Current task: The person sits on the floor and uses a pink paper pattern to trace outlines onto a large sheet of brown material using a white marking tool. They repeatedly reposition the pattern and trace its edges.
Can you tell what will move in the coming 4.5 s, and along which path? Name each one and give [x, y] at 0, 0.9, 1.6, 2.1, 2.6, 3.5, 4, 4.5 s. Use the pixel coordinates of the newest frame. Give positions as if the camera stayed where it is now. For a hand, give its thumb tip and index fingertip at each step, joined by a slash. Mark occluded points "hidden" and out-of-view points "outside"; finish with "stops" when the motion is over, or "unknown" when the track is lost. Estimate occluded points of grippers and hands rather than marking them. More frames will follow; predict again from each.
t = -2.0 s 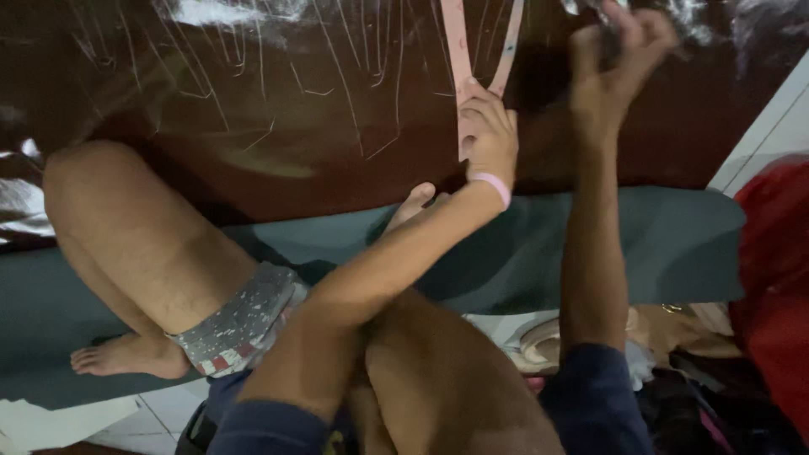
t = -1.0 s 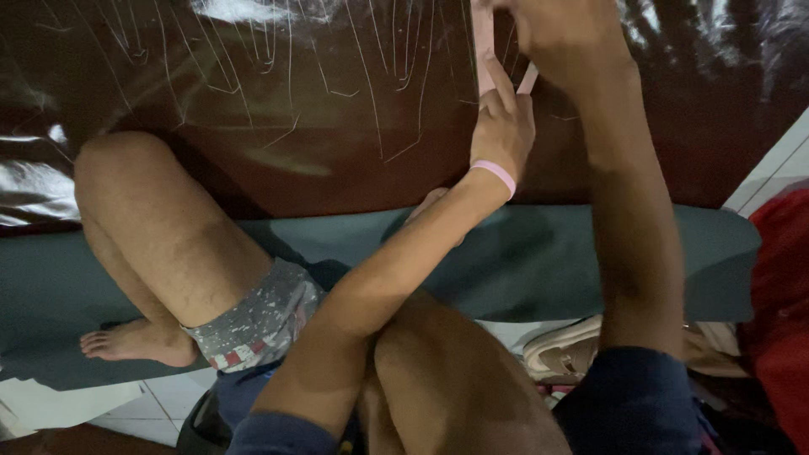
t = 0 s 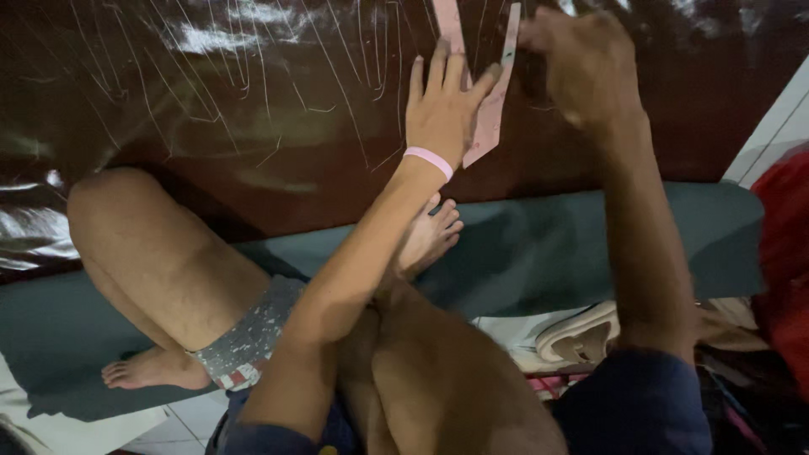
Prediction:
pink forked paper pattern: [487, 116] [485, 117] [481, 113] [358, 11] outside [444, 28] [460, 14] [458, 16]
thin marking pen: hidden [481, 171] [520, 60] hidden hidden hidden hidden hidden
left hand: [468, 107]/[496, 61] [466, 124]/[503, 53] [465, 141]/[469, 71] [374, 7]/outside [460, 127]/[462, 82] [416, 137]/[397, 100] [428, 101]/[424, 28] [427, 107]/[421, 17]
right hand: [559, 44]/[532, 48] [517, 189]/[502, 183] [553, 69]/[535, 61] [576, 208]/[573, 209] [568, 247]/[573, 243] [532, 103]/[543, 63] [501, 144]/[511, 100] [498, 135]/[509, 93]

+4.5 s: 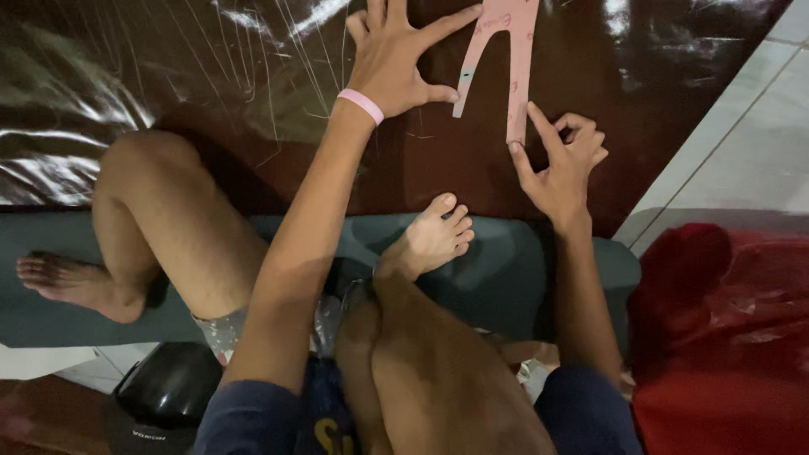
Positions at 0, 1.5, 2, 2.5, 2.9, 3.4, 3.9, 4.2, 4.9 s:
pink forked paper pattern: [508, 23] [506, 22] [502, 17] [518, 29] [523, 42] [520, 30] [517, 23] [519, 34] [518, 33]
left hand: [452, 104]/[470, 15] [529, 90]/[534, 46] [455, 93]/[531, 21] [512, 99]/[523, 90] [471, 91]/[513, 87] [463, 100]/[512, 83] [454, 92]/[509, 16] [482, 80]/[518, 75] [450, 81]/[503, 6]
right hand: [511, 147]/[531, 109] [476, 99]/[459, 103] unknown

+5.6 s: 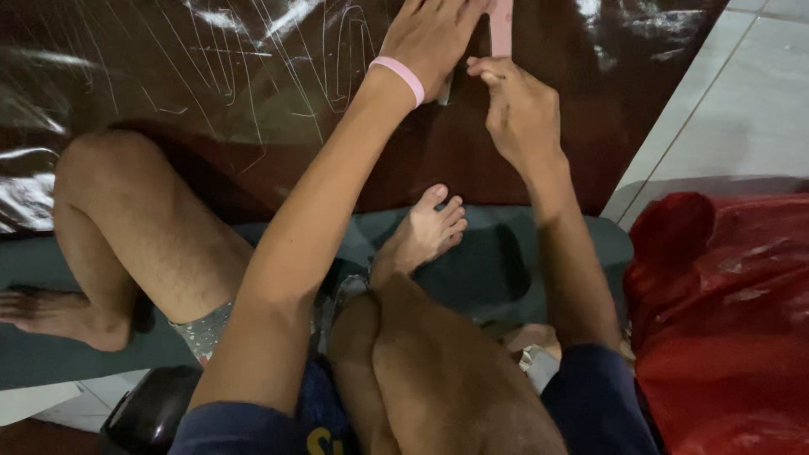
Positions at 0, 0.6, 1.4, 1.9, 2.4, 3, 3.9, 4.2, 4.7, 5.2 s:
pink forked paper pattern: [501, 15] [423, 117] [434, 132] [433, 131] [436, 131] [437, 114] [446, 132] [438, 132] [447, 126] [449, 130]
thin marking pen: hidden hidden [550, 127] [548, 126] [551, 127] hidden hidden hidden [480, 26] hidden
left hand: [441, 81]/outside [422, 86]/[394, 61] [416, 169]/[403, 77] [418, 167]/[405, 77] [422, 170]/[405, 76] [427, 153]/[439, 117] [429, 110]/[422, 83] [413, 148]/[416, 76] [430, 114]/[468, 56] [438, 115]/[470, 55]
right hand: [488, 74]/[478, 68] [542, 117]/[535, 111] [449, 158]/[472, 82] [447, 160]/[472, 81] [450, 160]/[474, 84] [421, 172]/[407, 170] unknown

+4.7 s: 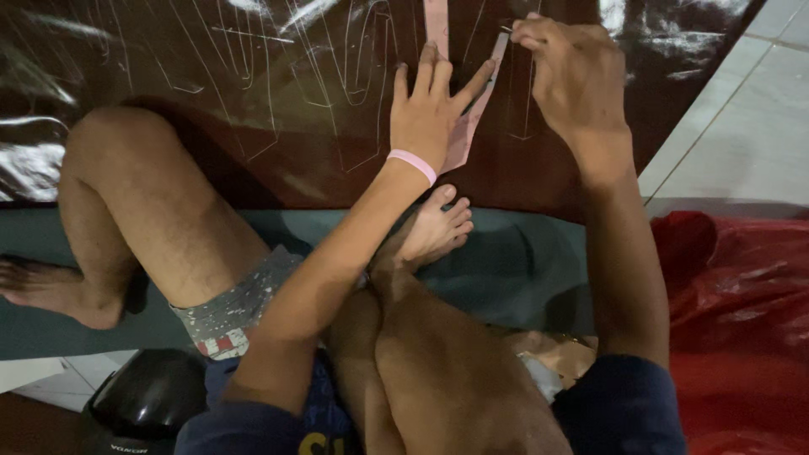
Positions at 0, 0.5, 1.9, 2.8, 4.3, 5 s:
pink forked paper pattern: [464, 126] [465, 131] [463, 133] [630, 55] [646, 12] [650, 10]
thin marking pen: [509, 29] hidden [508, 104] hidden hidden [776, 90]
left hand: [447, 113]/[492, 58] [455, 115]/[495, 57] [448, 138]/[483, 108] [555, 103]/[586, 30] [576, 101]/[616, 22] [593, 68]/[626, 21]
right hand: [543, 42]/[529, 40] [511, 125]/[498, 112] [532, 108]/[520, 101] [594, 181]/[648, 131] [627, 145]/[648, 113] [737, 102]/[763, 73]

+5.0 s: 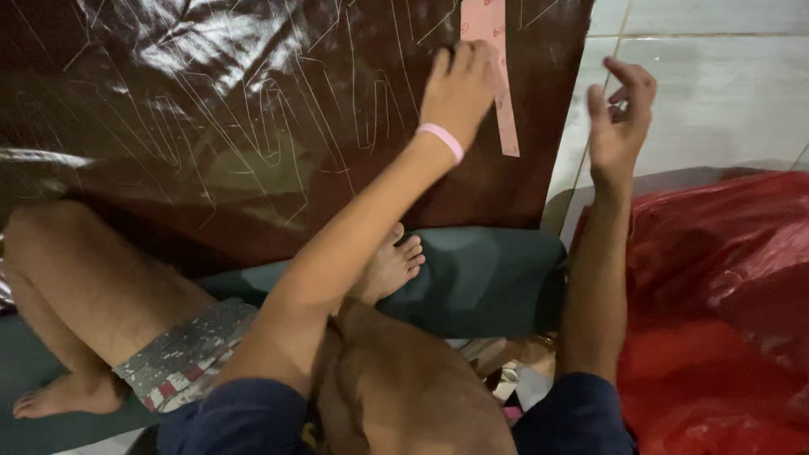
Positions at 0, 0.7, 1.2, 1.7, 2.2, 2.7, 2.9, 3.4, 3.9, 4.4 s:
thin marking pen: [607, 83] hidden hidden hidden hidden hidden hidden hidden hidden [515, 160]
left hand: [463, 97]/[471, 56] [452, 127]/[470, 59] [451, 127]/[470, 57] [461, 121]/[490, 89] [447, 117]/[498, 69] [486, 120]/[504, 113] [477, 116]/[498, 111] [445, 129]/[496, 107] [442, 128]/[484, 43] [461, 110]/[505, 92]
right hand: [580, 100]/[594, 72] [500, 160]/[512, 117] [500, 160]/[513, 117] [482, 121]/[472, 121] [492, 31]/[478, 29] [561, 9]/[553, 13] [539, 98]/[527, 79] [500, 175]/[485, 160] [496, 110]/[486, 107] [538, 177]/[524, 168]

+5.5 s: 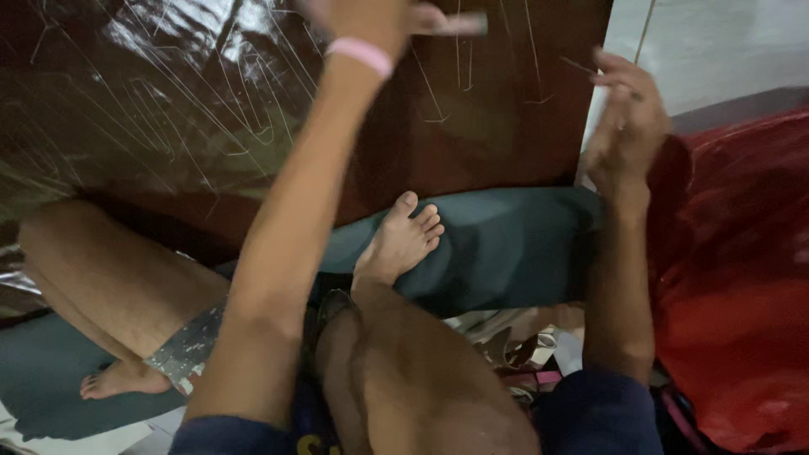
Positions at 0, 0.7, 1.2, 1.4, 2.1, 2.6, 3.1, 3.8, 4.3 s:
pink forked paper pattern: [436, 24] [468, 117] [467, 119] [467, 118] [465, 118] [469, 117] [467, 110] [451, 95] [468, 112]
left hand: outside/[383, 11] [450, 151]/[418, 73] [454, 161]/[425, 73] [457, 160]/[425, 73] [457, 160]/[423, 73] [458, 160]/[423, 75] [457, 146]/[465, 112] [477, 146]/[484, 107] [452, 107]/[435, 55]
right hand: [617, 83]/[596, 81] [483, 149]/[498, 68] [482, 150]/[494, 71] [484, 149]/[494, 71] [486, 149]/[493, 70] [488, 149]/[495, 70] [526, 76]/[513, 66] [459, 101]/[448, 102] unknown

